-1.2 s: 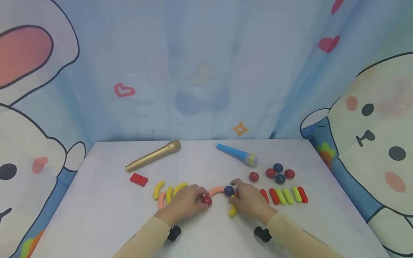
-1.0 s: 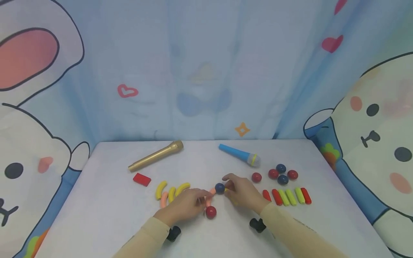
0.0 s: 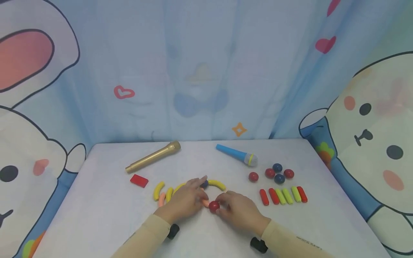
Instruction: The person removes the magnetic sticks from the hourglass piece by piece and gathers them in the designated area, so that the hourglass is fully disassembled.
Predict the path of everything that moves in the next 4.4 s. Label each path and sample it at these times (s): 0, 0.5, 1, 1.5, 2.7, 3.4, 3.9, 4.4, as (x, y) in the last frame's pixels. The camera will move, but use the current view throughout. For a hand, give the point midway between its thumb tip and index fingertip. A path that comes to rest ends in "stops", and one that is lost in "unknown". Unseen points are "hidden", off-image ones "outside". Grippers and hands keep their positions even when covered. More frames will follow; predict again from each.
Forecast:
red magnetic ball: (214, 206) (222, 202) (226, 199) (239, 176) stops
dark blue magnetic ball: (205, 184) (196, 198) (197, 198) (196, 197) (199, 199) (202, 200) stops
pink curved magnetic stick: (204, 201) (208, 206) (209, 206) (209, 206) (211, 206) (212, 202) stops
yellow curved magnetic stick: (217, 184) (203, 184) (204, 184) (204, 184) (204, 185) (202, 184) (199, 184) (199, 187)
left hand: (217, 200) (213, 198) (214, 199) (213, 195) (213, 197) (215, 198) (214, 198) (209, 191)
right hand: (227, 204) (228, 202) (233, 198) (248, 175) (227, 201) (224, 200) (222, 197) (217, 201)

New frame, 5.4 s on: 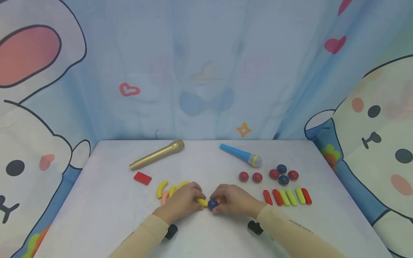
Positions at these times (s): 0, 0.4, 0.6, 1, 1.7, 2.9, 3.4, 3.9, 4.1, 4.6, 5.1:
dark blue magnetic ball: (213, 204) (214, 205) (217, 204) (216, 203) (217, 203) (223, 195) (227, 188) (230, 185) (232, 182) (235, 180) (240, 177)
pink curved magnetic stick: (219, 201) (220, 201) (222, 199) (222, 198) (212, 187) (208, 199) (207, 198) (206, 196) (206, 195) (202, 194) (190, 192)
yellow curved magnetic stick: (202, 202) (203, 204) (197, 202) (188, 203) (183, 202) (169, 194) (169, 194) (169, 194) (169, 194) (169, 194) hidden
left hand: (216, 200) (217, 202) (211, 201) (201, 198) (200, 200) (221, 195) (221, 195) (218, 200) (218, 198) (214, 198) (204, 195)
right hand: (223, 202) (224, 204) (226, 202) (225, 202) (224, 201) (231, 194) (237, 188) (239, 184) (243, 181) (246, 179) (250, 175)

